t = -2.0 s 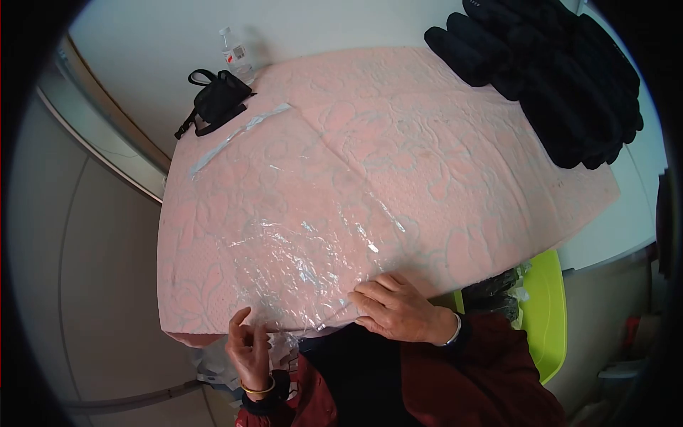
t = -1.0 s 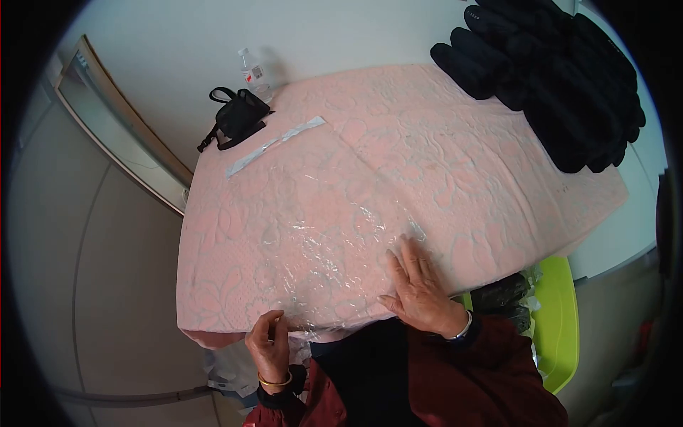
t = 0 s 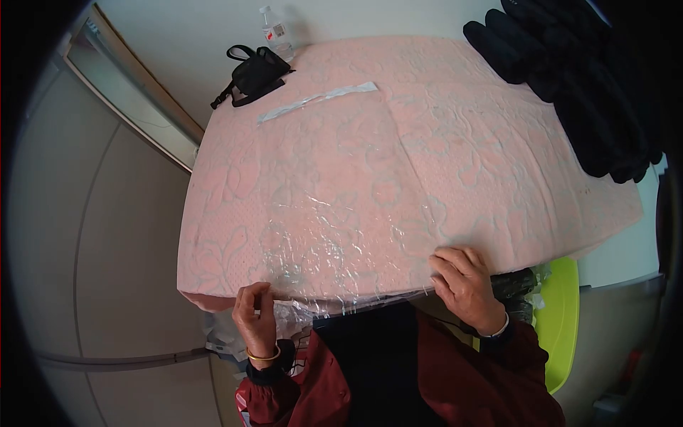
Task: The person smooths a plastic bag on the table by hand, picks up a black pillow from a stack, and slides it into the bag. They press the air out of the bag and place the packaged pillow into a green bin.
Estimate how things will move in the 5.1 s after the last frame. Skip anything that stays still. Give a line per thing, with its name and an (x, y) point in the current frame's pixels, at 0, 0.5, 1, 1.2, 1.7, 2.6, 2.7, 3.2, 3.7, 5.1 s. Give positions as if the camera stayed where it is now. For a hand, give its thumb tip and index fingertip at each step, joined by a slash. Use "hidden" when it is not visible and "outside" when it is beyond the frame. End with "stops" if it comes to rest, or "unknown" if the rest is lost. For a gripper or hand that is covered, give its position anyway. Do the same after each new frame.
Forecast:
clear plastic bag with white handle: (341, 194) (334, 192) (334, 192) (334, 192) (334, 192) (336, 203) (324, 213) (361, 207) (410, 199) (384, 202)
left hand: (268, 292)/(265, 286) (300, 295)/(285, 273) (383, 303)/(357, 244) (314, 282)/(289, 244) (285, 291)/(256, 257) (263, 310)/(264, 309) (251, 311)/(253, 310) (355, 330)/(350, 327) (317, 284)/(313, 268) (350, 292)/(321, 243)
right hand: (437, 279)/(433, 263) (403, 290)/(403, 243) (396, 292)/(395, 234) (405, 290)/(402, 232) (420, 289)/(420, 235) (422, 310)/(427, 298) (420, 313)/(424, 301) (416, 329)/(410, 302) (474, 299)/(468, 297) (370, 308)/(379, 247)

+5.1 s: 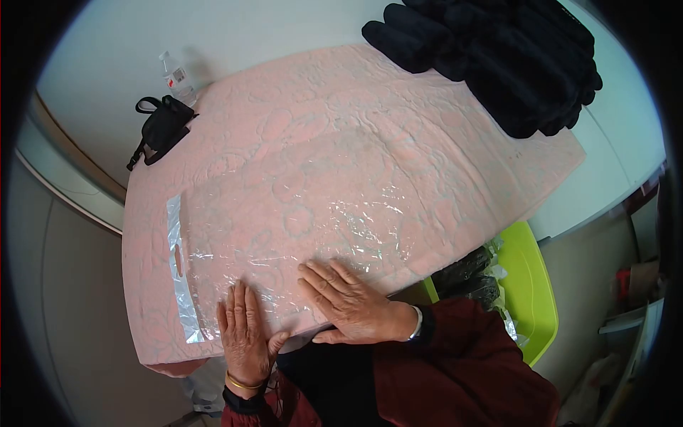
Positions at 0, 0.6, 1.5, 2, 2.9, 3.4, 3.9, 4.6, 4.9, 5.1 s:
clear plastic bag with white handle: (299, 233) (294, 235) (284, 255) (284, 260) (296, 269) (286, 270) (281, 279) stops
left hand: (290, 331)/(248, 290) (244, 348)/(197, 311) (302, 339)/(258, 290) (239, 346)/(196, 318) (310, 325)/(279, 287) (210, 329)/(178, 302) (257, 329)/(210, 284) (219, 323)/(181, 288) (273, 303)/(229, 247) (327, 293)/(289, 236)
right hand: (316, 341)/(304, 280) (397, 297)/(405, 241) (357, 304)/(354, 246) (386, 291)/(390, 235) (330, 324)/(323, 267) (390, 277)/(389, 223) (365, 313)/(358, 242) (393, 287)/(381, 232) (337, 283)/(322, 214) (319, 288)/(296, 225)

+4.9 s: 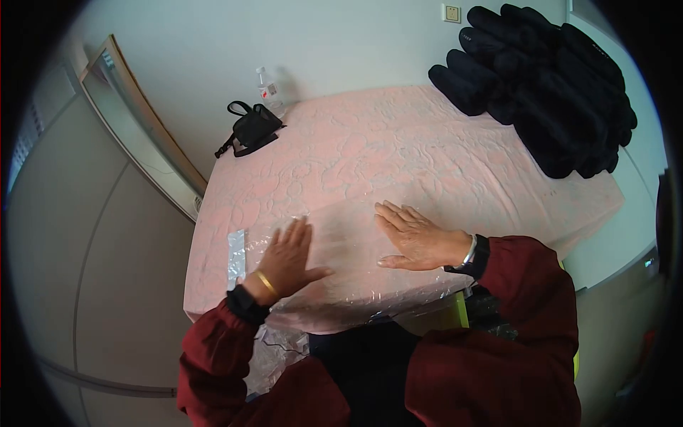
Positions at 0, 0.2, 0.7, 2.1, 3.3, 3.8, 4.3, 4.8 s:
clear plastic bag with white handle: (344, 262) (344, 262) (344, 262) (317, 218) (333, 220) stops
left hand: (330, 273)/(305, 225) (374, 276)/(352, 229) (278, 263)/(255, 230) (238, 215)/(241, 234) (274, 289)/(259, 263) (398, 291)/(374, 243) (292, 279)/(267, 250) (268, 290)/(243, 266)
right hand: (384, 263)/(382, 212) (368, 271)/(360, 220) (392, 250)/(389, 203) (391, 281)/(379, 258) (398, 288)/(389, 262) (369, 296)/(363, 250) (390, 291)/(397, 236) (416, 294)/(427, 242)

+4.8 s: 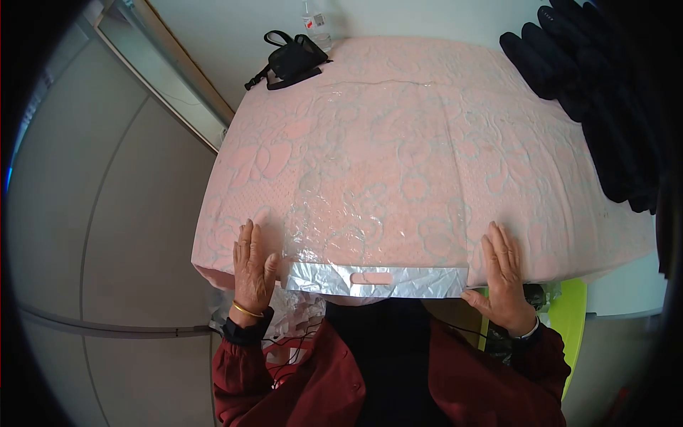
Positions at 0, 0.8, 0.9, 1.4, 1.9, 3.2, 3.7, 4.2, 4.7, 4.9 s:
clear plastic bag with white handle: (377, 179) (379, 178) (378, 177) (376, 206) (374, 206) (379, 221) (377, 212) (377, 213) (382, 238) (382, 238)
left hand: (288, 256)/(262, 223) (336, 288)/(308, 224) (334, 288)/(307, 225) (324, 318)/(297, 270) (395, 315)/(395, 254) (342, 323)/(312, 275) (360, 296)/(354, 231) (330, 290)/(313, 232) (340, 327)/(312, 272) (352, 316)/(321, 267)
right hand: (458, 295)/(485, 237) (423, 296)/(426, 228) (423, 296)/(426, 228) (431, 334)/(440, 287) (409, 312)/(408, 260) (436, 317)/(450, 267) (427, 294)/(435, 228) (440, 301)/(453, 236) (433, 320)/(451, 266) (410, 305)/(421, 247)

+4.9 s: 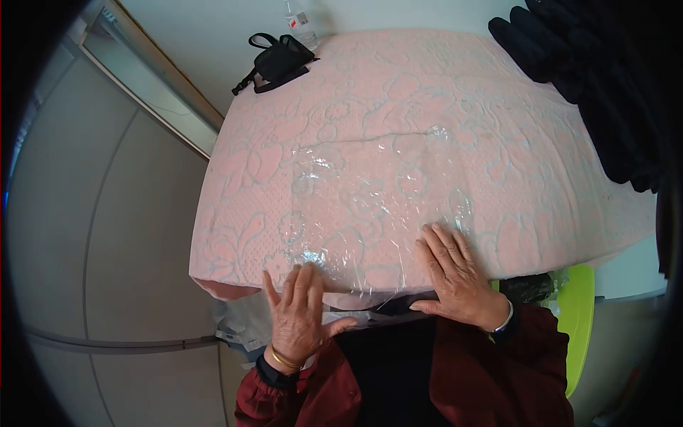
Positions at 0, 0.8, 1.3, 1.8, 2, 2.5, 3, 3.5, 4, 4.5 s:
clear plastic bag with white handle: (382, 237) (381, 231) (385, 255) (384, 251) (384, 249) (381, 250) (376, 246) stops
left hand: (356, 321)/(320, 272) (343, 283)/(305, 219) (349, 318)/(308, 266) (367, 314)/(335, 255) (419, 313)/(404, 246) (329, 275)/(299, 219) (325, 268)/(292, 218) (414, 307)/(414, 236) (315, 247)/(294, 196) (398, 257)/(396, 196)
right hand: (416, 306)/(423, 245) (441, 299)/(453, 222) (444, 323)/(462, 260) (414, 299)/(418, 242) (416, 302)/(424, 240) (452, 294)/(472, 225) (460, 280)/(473, 212) (431, 270)/(429, 211) (441, 260)/(439, 200) (435, 242)/(434, 182)

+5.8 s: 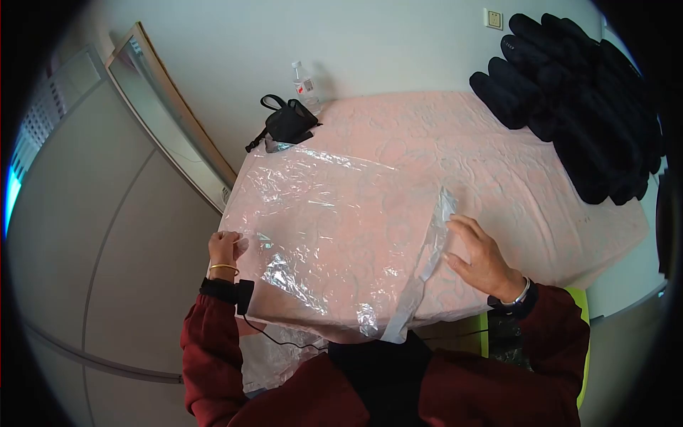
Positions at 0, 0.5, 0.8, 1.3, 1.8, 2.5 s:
clear plastic bag with white handle: (336, 233) (362, 236) (355, 239) stops
left hand: (234, 232)/(232, 232) (245, 265)/(237, 260) (252, 289)/(236, 272) (427, 309)/(413, 265) (310, 291)/(288, 257) (270, 284)/(245, 267)
right hand: (449, 258)/(450, 224) (445, 299)/(431, 278) (468, 287)/(458, 265) (416, 305)/(413, 268) (419, 321)/(424, 268) (456, 303)/(473, 261)

